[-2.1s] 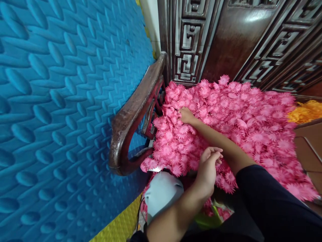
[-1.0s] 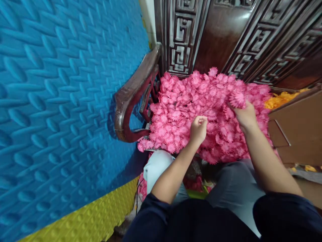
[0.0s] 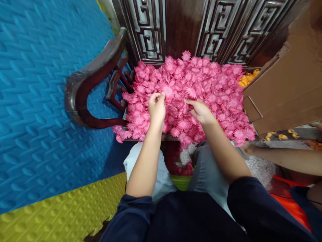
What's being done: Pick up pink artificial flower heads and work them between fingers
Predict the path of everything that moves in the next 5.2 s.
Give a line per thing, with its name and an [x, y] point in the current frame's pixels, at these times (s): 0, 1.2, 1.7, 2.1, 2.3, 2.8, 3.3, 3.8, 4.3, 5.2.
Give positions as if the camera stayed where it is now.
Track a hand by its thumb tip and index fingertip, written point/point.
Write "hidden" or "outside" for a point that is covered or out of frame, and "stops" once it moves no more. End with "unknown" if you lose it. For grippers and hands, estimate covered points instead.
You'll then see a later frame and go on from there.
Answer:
stack of pink artificial flower heads: [168, 93] [190, 97] [184, 98] [183, 94] [185, 96] [187, 99] [191, 98] stops
left hand: [163, 93]/[163, 99] [184, 94]/[183, 97] [181, 94]/[177, 97] [180, 94]/[177, 95] [183, 94]/[179, 93] [189, 96]/[184, 97] [191, 98]/[191, 94] [192, 95]/[189, 93] [189, 91]/[185, 96] [190, 89]/[186, 95]

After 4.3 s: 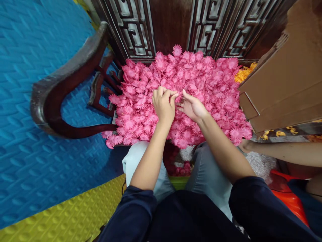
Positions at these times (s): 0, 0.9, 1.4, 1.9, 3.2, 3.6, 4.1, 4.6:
stack of pink artificial flower heads: [180, 98] [180, 98] [183, 99] [186, 100] [186, 98] [185, 101] [208, 93] [184, 99]
left hand: [178, 91]/[175, 97] [178, 90]/[176, 96] [177, 96]/[178, 98] [177, 96]/[178, 101] [175, 94]/[174, 101] [173, 99]/[174, 104] [157, 90]/[158, 96] [182, 101]/[180, 97]
right hand: [184, 85]/[177, 97] [184, 86]/[177, 97] [187, 91]/[183, 98] [187, 98]/[186, 95] [191, 92]/[186, 91] [191, 97]/[189, 95] [209, 92]/[209, 93] [189, 91]/[186, 94]

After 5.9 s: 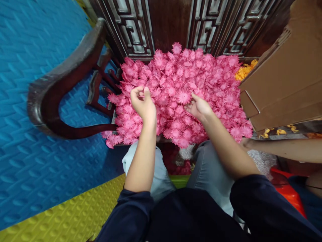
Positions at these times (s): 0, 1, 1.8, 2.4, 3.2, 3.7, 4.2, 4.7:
stack of pink artificial flower heads: [183, 97] [185, 99] [185, 103] [177, 99] [179, 99] [179, 100] [182, 94] [183, 98]
left hand: [148, 90]/[144, 89] [184, 95]/[180, 100] [165, 87]/[166, 91] [176, 94]/[173, 97] [180, 95]/[173, 94] [180, 93]/[172, 97] [156, 82]/[156, 89] [148, 86]/[143, 86]
right hand: [192, 93]/[191, 96] [188, 94]/[187, 95] [186, 92]/[185, 96] [178, 97]/[179, 103] [180, 94]/[180, 97] [179, 96]/[177, 100] [185, 92]/[189, 102] unknown

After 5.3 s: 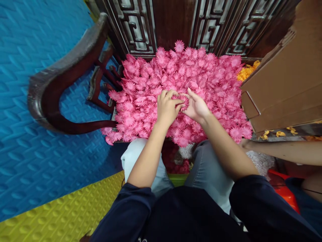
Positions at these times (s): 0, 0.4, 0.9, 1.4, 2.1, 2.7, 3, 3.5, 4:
stack of pink artificial flower heads: [184, 101] [185, 100] [182, 99] [194, 92] [182, 97] [185, 98] [186, 94] [182, 98] [184, 98]
left hand: [184, 104]/[184, 103] [185, 101]/[183, 103] [179, 92]/[180, 95] [164, 83]/[166, 89] [182, 100]/[180, 96] [185, 94]/[181, 99] [162, 85]/[163, 90] [180, 100]/[180, 96] [182, 95]/[181, 98]
right hand: [188, 84]/[182, 94] [188, 88]/[184, 94] [185, 97]/[184, 94] [198, 93]/[198, 90] [185, 92]/[187, 94] [187, 90]/[188, 93] [191, 92]/[190, 93] [185, 92]/[185, 95] [188, 93]/[187, 94]

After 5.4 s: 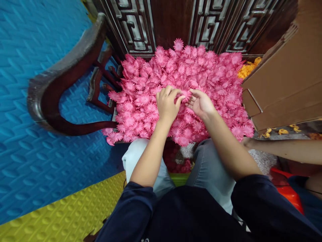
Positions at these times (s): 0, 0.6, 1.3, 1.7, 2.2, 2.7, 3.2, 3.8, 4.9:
left hand: [183, 95]/[181, 94] [182, 94]/[180, 97] [154, 89]/[149, 81] [181, 96]/[181, 96] [182, 89]/[178, 95] [163, 96]/[159, 89] [179, 98]/[178, 99] [168, 88]/[169, 93] [181, 93]/[181, 97]
right hand: [190, 90]/[190, 92] [189, 92]/[189, 94] [189, 90]/[190, 93] [186, 92]/[186, 94] [188, 93]/[187, 95] [187, 94]/[186, 93] [185, 93]/[184, 95] [186, 92]/[186, 95] [188, 89]/[188, 93]

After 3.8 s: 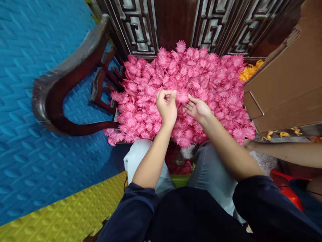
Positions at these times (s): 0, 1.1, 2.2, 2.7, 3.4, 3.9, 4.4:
stack of pink artificial flower heads: [182, 97] [188, 98] [190, 111] [189, 109] [193, 109] [190, 106] [190, 105]
left hand: [172, 90]/[172, 95] [184, 95]/[184, 98] [187, 106]/[186, 109] [188, 102]/[185, 108] [188, 110]/[189, 111] [187, 104]/[183, 110] [185, 101]/[184, 106]
right hand: [189, 94]/[189, 97] [191, 91]/[191, 95] [193, 105]/[192, 106] [195, 106]/[194, 108] [191, 101]/[190, 101] [192, 97]/[187, 100] [196, 94]/[190, 99]

